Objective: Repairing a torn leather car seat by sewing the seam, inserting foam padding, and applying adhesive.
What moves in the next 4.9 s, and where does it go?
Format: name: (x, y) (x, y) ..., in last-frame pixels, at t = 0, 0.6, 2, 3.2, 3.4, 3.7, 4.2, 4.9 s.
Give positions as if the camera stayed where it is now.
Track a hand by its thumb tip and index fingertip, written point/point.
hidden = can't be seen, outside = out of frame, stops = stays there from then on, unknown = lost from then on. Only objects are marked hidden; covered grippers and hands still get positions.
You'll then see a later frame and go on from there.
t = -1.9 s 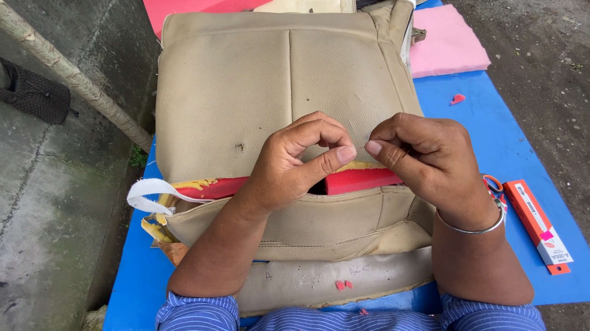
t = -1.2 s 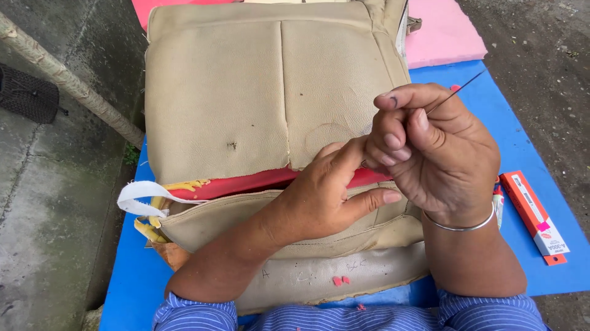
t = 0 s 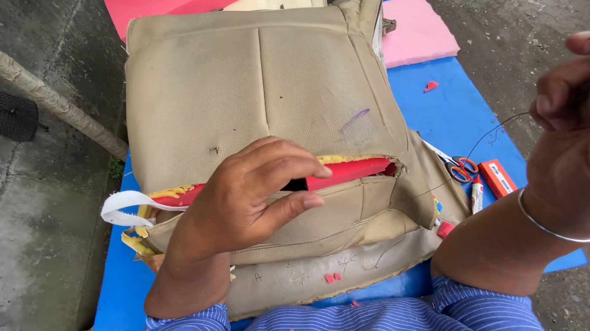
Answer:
beige leather car seat cover with red foam: (267, 129) (267, 129) (258, 135) (253, 133) (254, 133) (255, 134) (256, 141) (262, 133)
sewing needle with thread: hidden (350, 140) (320, 158) hidden hidden hidden (316, 169) (453, 149)
left hand: (320, 200)/(325, 173) (333, 192)/(328, 137) (257, 170)/(272, 168) (284, 184)/(273, 169) (273, 170)/(266, 155) (270, 174)/(265, 175) (292, 183)/(270, 159) (282, 162)/(324, 143)
right hand: outside/(569, 50) (359, 181)/(355, 141) (333, 149)/(334, 144) (307, 167)/(313, 137) (306, 164)/(312, 136) (302, 155)/(308, 138) (321, 151)/(323, 157) (473, 164)/(461, 159)

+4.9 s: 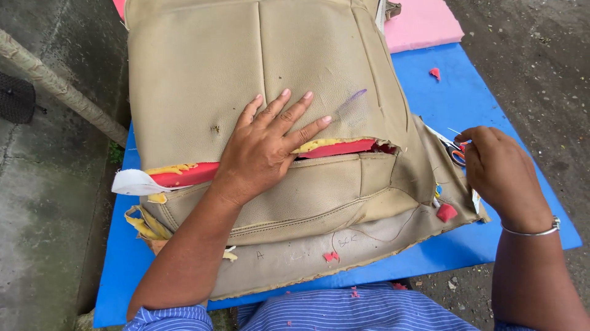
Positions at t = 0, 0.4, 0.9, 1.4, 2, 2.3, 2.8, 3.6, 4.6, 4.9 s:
glue tube with red nozzle: (476, 198) (476, 198) (476, 198) (476, 198) (476, 198) (476, 198) (488, 176) (464, 102) (436, 94) (404, 101)
left hand: (285, 140)/(328, 119) (290, 143)/(329, 120) (299, 144)/(334, 135) (334, 167)/(334, 147) (328, 148)/(334, 142) (326, 150)/(330, 143) (326, 153)/(330, 143) (324, 153)/(326, 146) stops
right hand: (474, 146)/(462, 142) (440, 168)/(426, 158) (371, 189)/(375, 173) (363, 150)/(374, 148) (358, 147)/(372, 145) (498, 145)/(497, 144) (480, 186)/(487, 181) (452, 101)/(455, 106) (470, 99)/(449, 90) (448, 119)/(433, 103)

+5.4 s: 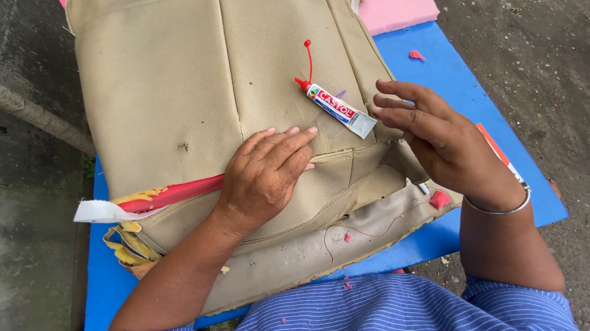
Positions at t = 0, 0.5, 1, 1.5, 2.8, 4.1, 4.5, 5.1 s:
glue tube with red nozzle: (336, 108) (336, 108) (334, 118) (440, 149) (392, 187) (456, 172) (477, 179) (433, 169)
left hand: (311, 157)/(310, 152) (312, 156)/(316, 141) (310, 159)/(311, 150) (314, 156)/(313, 148) (316, 163)/(341, 139) (337, 127)/(340, 125) (369, 164)/(359, 130) (368, 103)/(363, 110)
right hand: (407, 123)/(375, 113) (445, 85)/(460, 45) (340, 131)/(332, 123) (424, 151)/(439, 150) (379, 184)/(384, 176) (433, 168)/(452, 159) (458, 177)/(474, 165) (411, 161)/(421, 155)

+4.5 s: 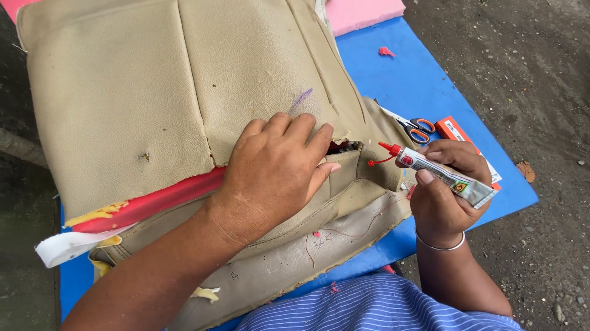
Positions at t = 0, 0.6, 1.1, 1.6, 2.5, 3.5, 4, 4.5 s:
glue tube with red nozzle: (441, 175) (396, 169) (362, 161) (370, 164) (399, 164) (361, 149) (365, 137) (361, 145)
left hand: (336, 168)/(322, 134) (330, 106)/(327, 113) (329, 104)/(323, 119) (328, 110)/(320, 124) (343, 117)/(340, 128) (344, 115)/(335, 130) (337, 129)/(338, 128) (334, 130)/(336, 131)
right hand: (423, 174)/(437, 161) (374, 162)/(384, 156) (342, 153)/(345, 151) (354, 158)/(355, 155) (381, 159)/(390, 152) (350, 146)/(356, 120) (347, 124)/(352, 121) (347, 124)/(351, 133)

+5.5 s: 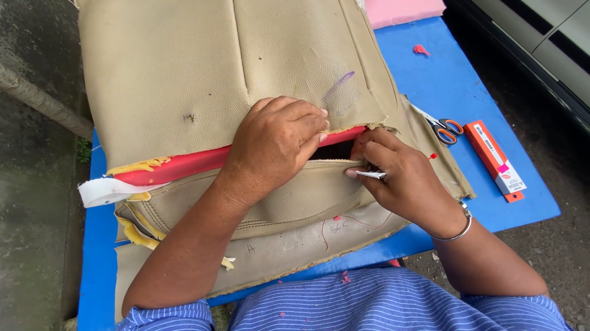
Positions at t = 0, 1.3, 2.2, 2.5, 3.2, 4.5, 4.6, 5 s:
beige leather car seat cover with red foam: (249, 92) (242, 94) (247, 95) (247, 95) (244, 98) (246, 104) stops
glue tube with red nozzle: (372, 174) (353, 151) (355, 153) (343, 162) (329, 171) stops
left hand: (322, 134)/(324, 128) (313, 155)/(303, 141) (269, 145)/(286, 144) (273, 146)/(287, 142) (274, 153)/(270, 140) (247, 179)/(245, 169) (254, 184)/(246, 178) (270, 193)/(244, 166)
right hand: (347, 171)/(350, 157) (361, 132)/(337, 126) (351, 133)/(343, 127) (365, 139)/(319, 126) (332, 152)/(301, 136) (343, 151)/(301, 135) (340, 151)/(300, 135) (338, 152)/(300, 137)

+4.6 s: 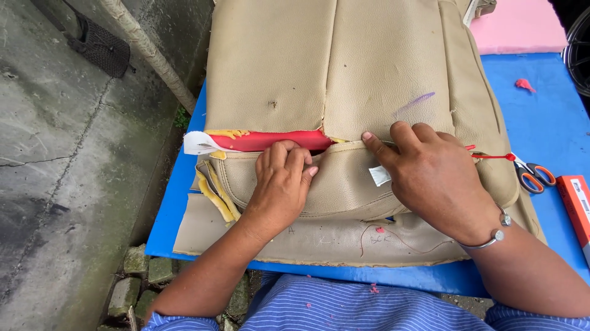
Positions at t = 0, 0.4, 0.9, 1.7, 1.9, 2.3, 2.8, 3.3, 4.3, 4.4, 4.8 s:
glue tube with red nozzle: (382, 175) (383, 174) (383, 173) (384, 172) (383, 171) (385, 173) (391, 169) (394, 166) (395, 152) (385, 156) (374, 173)
left hand: (313, 171)/(307, 163) (324, 183)/(308, 152) (330, 187)/(307, 151) (329, 185)/(310, 154) (331, 186)/(311, 159) (325, 186)/(302, 166) (320, 155)/(314, 148) (316, 127)/(317, 118) (319, 130)/(319, 125) (313, 132)/(330, 120) (316, 143)/(311, 117)
right hand: (402, 161)/(367, 136) (401, 161)/(367, 138) (406, 160)/(368, 137) (405, 159)/(367, 136) (403, 161)/(366, 136) (406, 162)/(367, 137) (416, 161)/(372, 130) (413, 153)/(380, 128) (421, 158)/(388, 119) (409, 141)/(353, 110) (390, 153)/(343, 139)

